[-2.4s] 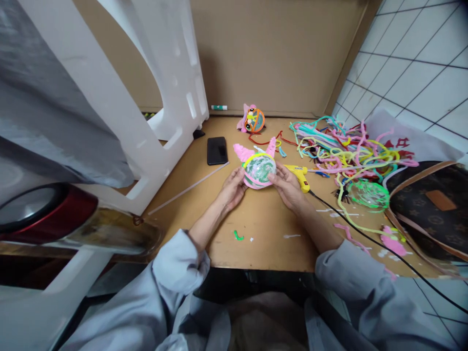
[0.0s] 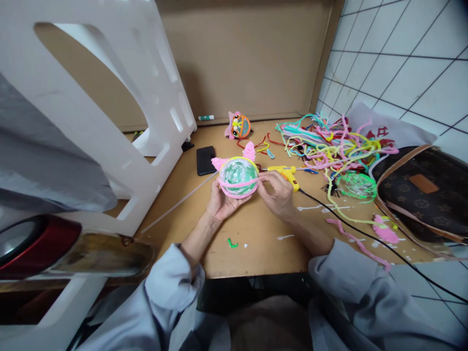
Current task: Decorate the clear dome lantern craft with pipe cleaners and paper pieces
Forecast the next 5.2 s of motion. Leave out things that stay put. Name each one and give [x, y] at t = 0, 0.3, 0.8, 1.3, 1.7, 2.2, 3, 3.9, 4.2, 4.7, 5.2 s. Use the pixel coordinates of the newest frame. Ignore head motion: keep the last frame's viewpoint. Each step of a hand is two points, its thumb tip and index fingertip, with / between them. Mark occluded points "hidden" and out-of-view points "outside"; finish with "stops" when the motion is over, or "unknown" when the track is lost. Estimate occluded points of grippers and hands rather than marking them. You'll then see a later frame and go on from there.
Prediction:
left hand: [224, 174]/[241, 171] [223, 174]/[241, 171] [224, 174]/[241, 170] [227, 176]/[243, 172] [226, 174]/[241, 170] [230, 174]/[239, 172] [232, 177]/[239, 174] [234, 179]/[235, 174] [234, 180]/[236, 174] [220, 177]/[238, 174] [227, 179]/[242, 175]

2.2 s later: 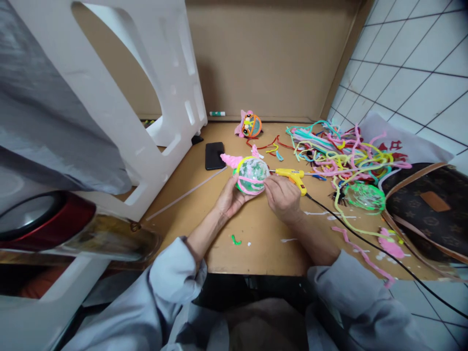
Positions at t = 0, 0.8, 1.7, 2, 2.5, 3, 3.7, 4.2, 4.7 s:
clear dome lantern with pink ears: [252, 175] [254, 175] [253, 177] [254, 177] [245, 174] [252, 180] [251, 177] [253, 176] [261, 182]
left hand: [240, 172]/[248, 171] [242, 175]/[248, 173] [244, 177]/[244, 172] [244, 178]/[245, 172] [230, 174]/[247, 173] [238, 176]/[251, 174] [237, 175]/[250, 173] [239, 175]/[251, 171] [247, 185]/[249, 177]
right hand: [266, 185]/[261, 183] [270, 183]/[265, 181] [267, 185]/[262, 183] [267, 185]/[261, 183] [275, 177]/[269, 175] [277, 178]/[271, 181] [275, 182]/[269, 182] [274, 176]/[274, 165] [265, 192]/[268, 166]

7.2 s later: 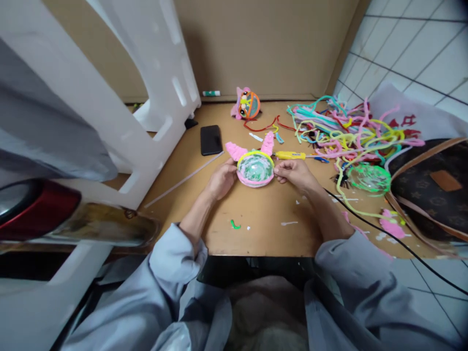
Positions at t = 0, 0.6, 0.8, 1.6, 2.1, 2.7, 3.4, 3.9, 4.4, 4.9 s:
left hand: [239, 170]/[249, 156] [238, 177]/[238, 161] [242, 176]/[237, 162] [249, 171]/[240, 166] [248, 169]/[244, 167] [247, 169]/[243, 175] [247, 172]/[242, 173] [249, 172]/[244, 173] [250, 172]/[244, 176] [249, 168]/[244, 174]
right hand: [268, 172]/[276, 173] [271, 171]/[278, 172] [271, 170]/[278, 172] [271, 168]/[277, 167] [272, 159]/[271, 165] [265, 171]/[269, 166] [264, 176]/[265, 159] [266, 174]/[267, 161] stops

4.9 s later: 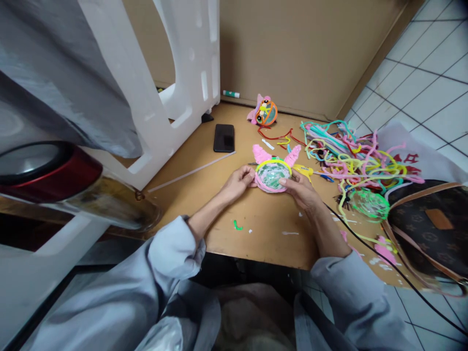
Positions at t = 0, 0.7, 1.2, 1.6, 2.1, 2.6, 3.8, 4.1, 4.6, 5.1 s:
clear dome lantern with pink ears: [273, 175] [272, 175] [273, 176] [273, 175] [276, 174] [273, 175] [269, 176] [268, 177] [264, 168] [264, 169]
left hand: [260, 173]/[254, 178] [261, 172]/[253, 179] [258, 172]/[252, 177] [262, 173]/[253, 176] [263, 176]/[257, 176] [260, 180]/[253, 176] [257, 166]/[256, 163] [264, 175]/[260, 163] [260, 162]/[256, 156] [260, 165]/[257, 156]
right hand: [278, 181]/[278, 171] [276, 181]/[277, 171] [278, 181]/[277, 171] [278, 183]/[278, 172] [287, 174]/[283, 176] [280, 182]/[279, 168] [269, 186]/[270, 164] [271, 186]/[271, 162] [286, 165]/[278, 168] [276, 175]/[275, 169]

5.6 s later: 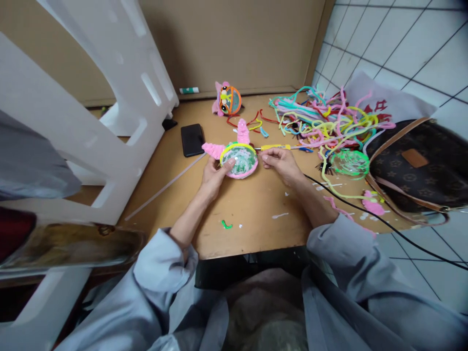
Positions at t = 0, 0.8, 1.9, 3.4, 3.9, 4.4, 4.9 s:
clear dome lantern with pink ears: [239, 160] [241, 161] [242, 161] [242, 149] stops
left hand: [233, 160]/[228, 151] [238, 162]/[231, 152] [242, 168]/[234, 150] [216, 145]/[212, 158] [257, 173]/[253, 181] [254, 172]/[252, 182] [267, 184]/[267, 190]
right hand: [258, 157]/[259, 157] [257, 159]/[260, 161] [257, 159]/[256, 153] [265, 149]/[274, 155] [266, 148]/[273, 156] [277, 143]/[279, 150] [283, 140]/[284, 140]

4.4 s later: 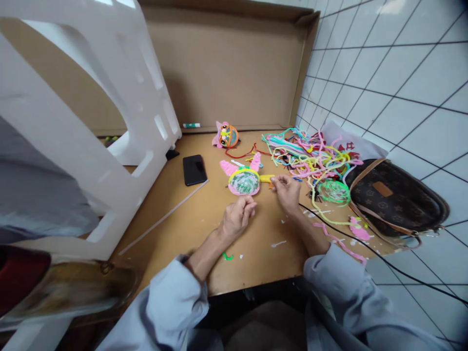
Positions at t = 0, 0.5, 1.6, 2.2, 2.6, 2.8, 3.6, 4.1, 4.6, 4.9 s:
long red pipe cleaner: [241, 156] [241, 156] [241, 156] [241, 156] [241, 156] [240, 157] [177, 213] [202, 181] [258, 162] [234, 196]
left hand: [253, 203]/[251, 212] [265, 213]/[264, 218] [263, 214]/[256, 222] [256, 209]/[252, 216] [256, 208]/[251, 216] [257, 208]/[250, 216] [227, 195]/[233, 192] [216, 185]/[222, 192] [177, 174]/[182, 186] [196, 178]/[195, 193]
right hand: [271, 175]/[273, 181] [277, 175]/[277, 174] [273, 199]/[272, 204] [267, 147]/[263, 142] [252, 147]/[251, 145] [252, 148]/[252, 149] [234, 195]/[222, 195] [236, 188]/[240, 197] [280, 174]/[281, 185] [294, 183]/[287, 194]

